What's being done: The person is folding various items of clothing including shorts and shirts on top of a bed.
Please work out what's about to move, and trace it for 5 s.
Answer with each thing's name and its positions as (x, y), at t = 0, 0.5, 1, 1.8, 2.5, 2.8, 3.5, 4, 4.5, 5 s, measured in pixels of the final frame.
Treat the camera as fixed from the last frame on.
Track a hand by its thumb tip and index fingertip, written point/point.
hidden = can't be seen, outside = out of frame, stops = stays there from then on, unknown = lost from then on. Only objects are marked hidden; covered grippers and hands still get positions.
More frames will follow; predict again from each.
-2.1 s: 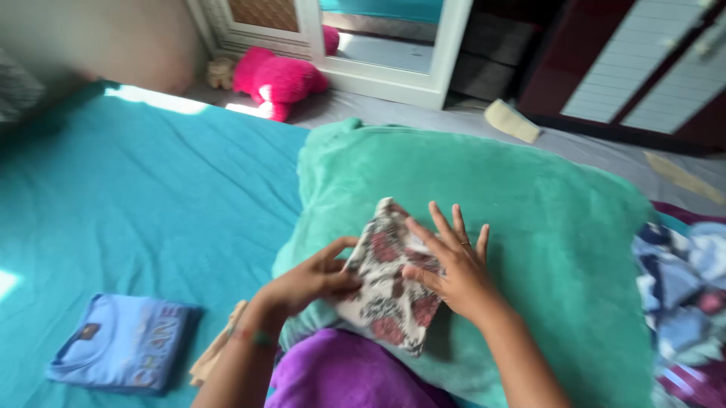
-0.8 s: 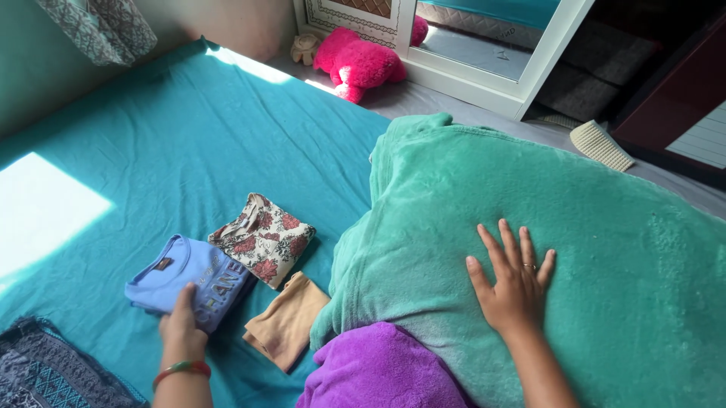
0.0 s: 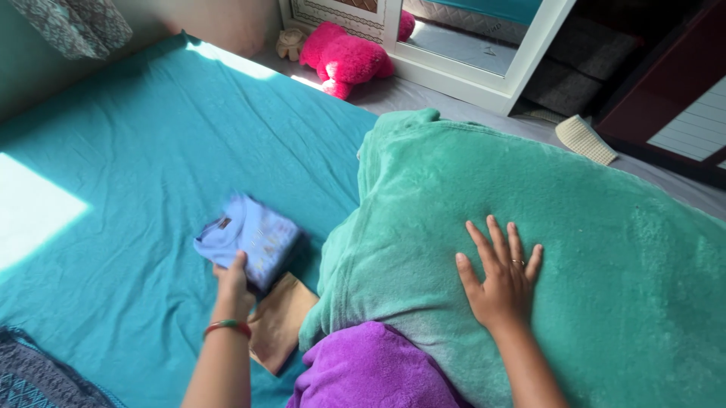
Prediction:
folded blue T-shirt with lettering: (247, 239) (246, 235) (170, 287) (329, 308) stops
maroon T-shirt with white stripes: hidden hidden hidden outside outside (627, 340) (603, 333) (610, 332) (597, 341) (614, 365)
left hand: (243, 250)/(217, 254) (233, 238)/(238, 257) (154, 294)/(118, 296) (582, 326)/(601, 281) (561, 334)/(566, 289) (496, 259)/(494, 230) outside/(683, 383) (630, 356)/(642, 347) (635, 359)/(656, 379) (560, 305)/(588, 316)
right hand: (457, 257)/(471, 225) (459, 257)/(470, 226) (459, 258)/(471, 229) (629, 365)/(653, 337) outside (642, 388)/(660, 355) (673, 376)/(663, 380) outside/(681, 392) (682, 407)/(664, 372) outside

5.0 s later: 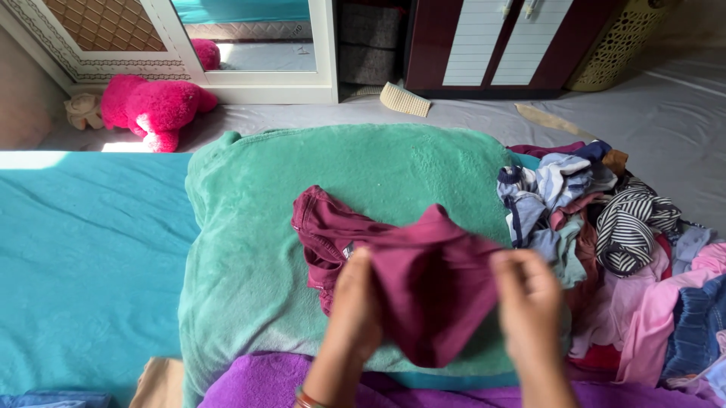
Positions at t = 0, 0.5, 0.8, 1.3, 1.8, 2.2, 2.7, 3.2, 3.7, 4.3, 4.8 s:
maroon T-shirt with white stripes: (399, 275) (448, 272) (489, 280) (405, 232) (413, 238) (417, 256) (393, 264) (409, 268) (350, 242) (363, 270) (406, 254)
left hand: (360, 251)/(383, 247) (602, 372)/(594, 372) (554, 365)/(561, 367) (340, 149)/(330, 148) (322, 168)/(310, 162) (416, 234)/(416, 228) (378, 192)/(378, 199) (379, 206)/(398, 208) (250, 168)/(231, 138) (373, 303)/(345, 284) (401, 284)/(354, 207)
right hand: (498, 259)/(495, 261) (398, 353)/(387, 346) (387, 236)/(368, 239) (427, 255)/(408, 237) (539, 236)/(487, 156) (443, 240)/(478, 158) (427, 261)/(425, 207) (455, 253)/(447, 203) (429, 276)/(425, 244) (439, 278)/(435, 280) (492, 227)/(464, 214)

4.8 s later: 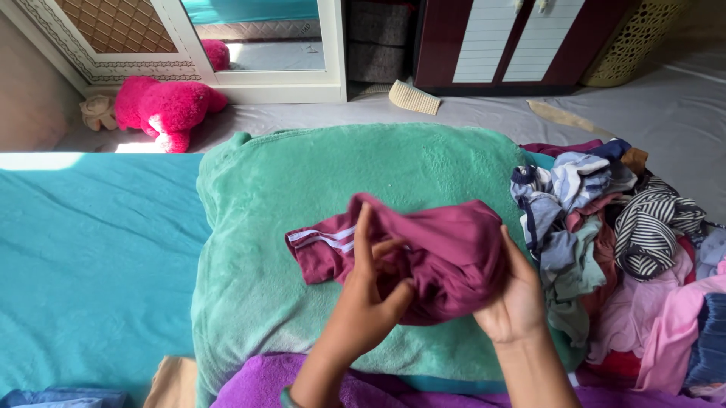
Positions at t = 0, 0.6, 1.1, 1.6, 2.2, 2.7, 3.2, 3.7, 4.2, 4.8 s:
maroon T-shirt with white stripes: (420, 258) (442, 254) (439, 255) (419, 253) (433, 265) (441, 265) (429, 265) (399, 273) (415, 260) (378, 210)
left hand: (414, 289)/(366, 210) (426, 267)/(426, 254) (390, 257)/(401, 270) (432, 253)/(431, 246) (487, 333)/(462, 284) (464, 305)/(425, 245) (428, 285)/(410, 245) (376, 259)/(331, 243) (295, 232)/(303, 221) (274, 228)/(267, 203)
right hand: (508, 231)/(479, 217) (546, 249)/(494, 232) (497, 209)/(487, 194) (446, 265)/(440, 262) (477, 260)/(454, 246) (493, 252)/(455, 245) (516, 268)/(473, 249) (526, 264)/(528, 254) (564, 216)/(545, 212) (529, 241)/(519, 234)

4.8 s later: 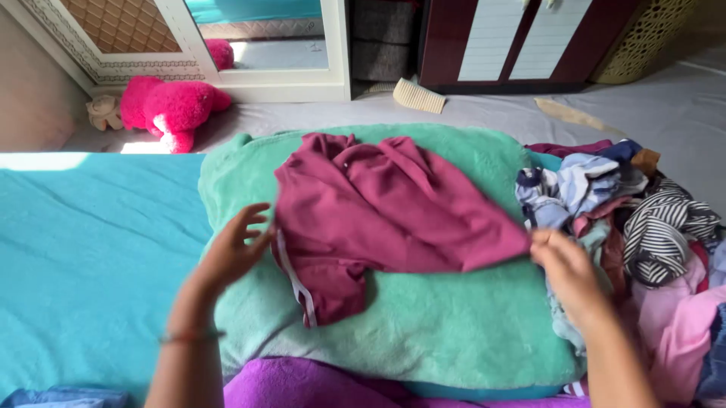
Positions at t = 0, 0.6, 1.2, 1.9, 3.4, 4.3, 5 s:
maroon T-shirt with white stripes: (380, 215) (380, 240) (372, 255) (395, 228) (387, 231) (379, 224) (375, 237)
left hand: (274, 234)/(268, 209) (274, 315)/(259, 307) (311, 151)/(314, 162) (314, 98)/(306, 101) (307, 119)/(295, 118) (278, 166)/(261, 157) (261, 244)/(238, 241)
right hand: (536, 247)/(525, 239) (523, 286)/(541, 306) (415, 171)/(416, 168) (493, 136)/(487, 142) (461, 138)/(467, 137) (490, 229)/(484, 224) (490, 270)/(513, 255)

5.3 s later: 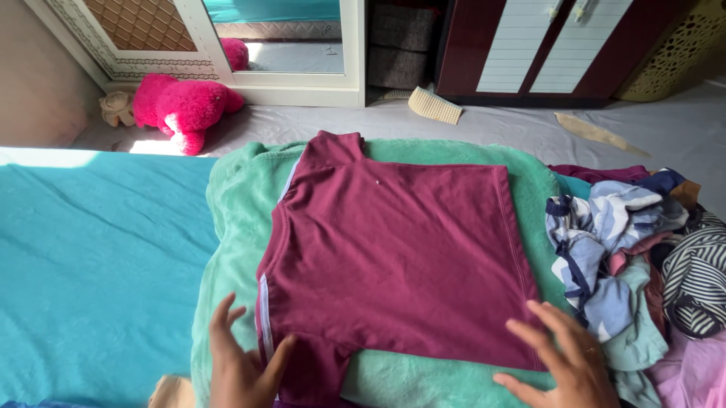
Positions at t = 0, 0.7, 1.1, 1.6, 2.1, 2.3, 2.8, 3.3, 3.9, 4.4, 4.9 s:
maroon T-shirt with white stripes: (391, 261) (397, 222) (394, 225) (386, 287) (384, 291) (384, 291) (389, 284) (387, 281) (384, 303) (384, 311) (390, 312)
left hand: (281, 335)/(221, 298) (287, 242)/(273, 231) (258, 254)/(261, 260) (241, 368)/(234, 356) (246, 267)/(203, 242) (294, 238)/(256, 219) (285, 211)/(287, 212) (288, 194)/(294, 192) (255, 277)/(254, 283) (243, 267)/(230, 264) (252, 267)/(225, 238)
right hand: (500, 371)/(514, 323) (528, 278)/(540, 239) (527, 289)/(523, 270) (538, 365)/(531, 338) (456, 255)/(455, 233) (393, 249)/(394, 228) (316, 187)/(344, 178) (367, 206)/(373, 190) (506, 266)/(504, 255) (516, 296)/(504, 277) (460, 302)/(480, 254)

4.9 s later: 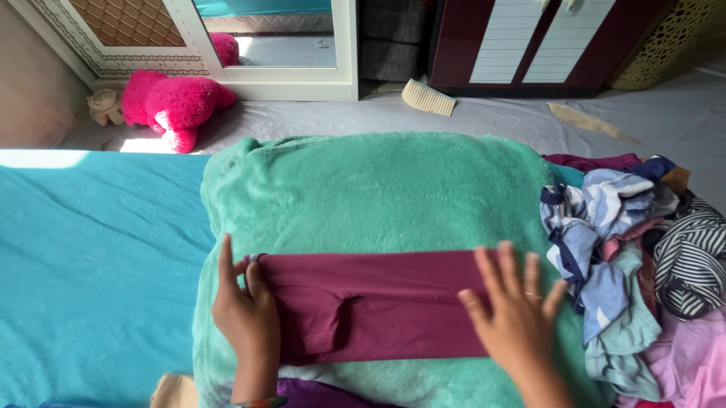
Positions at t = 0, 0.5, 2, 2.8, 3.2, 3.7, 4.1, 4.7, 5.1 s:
maroon T-shirt with white stripes: (391, 307) (382, 307) (427, 331) stops
maroon shorts with white trim: hidden hidden outside (536, 315) (557, 322) (553, 320) (562, 325) (540, 325) (548, 338)
left hand: (253, 267)/(225, 238) (331, 270)/(320, 244) (371, 294)/(357, 251) (478, 330)/(463, 298) (489, 340)/(473, 303) (504, 317)/(478, 296) (486, 293)/(477, 290) (468, 303)/(452, 291) (464, 319)/(471, 256)
right hand: (459, 296)/(478, 249) (493, 273)/(518, 272) outside (509, 291)/(508, 289) (654, 277)/(686, 266) (592, 314)/(595, 302) (613, 342)/(628, 348) (583, 360)/(618, 332) (645, 368)/(655, 326)

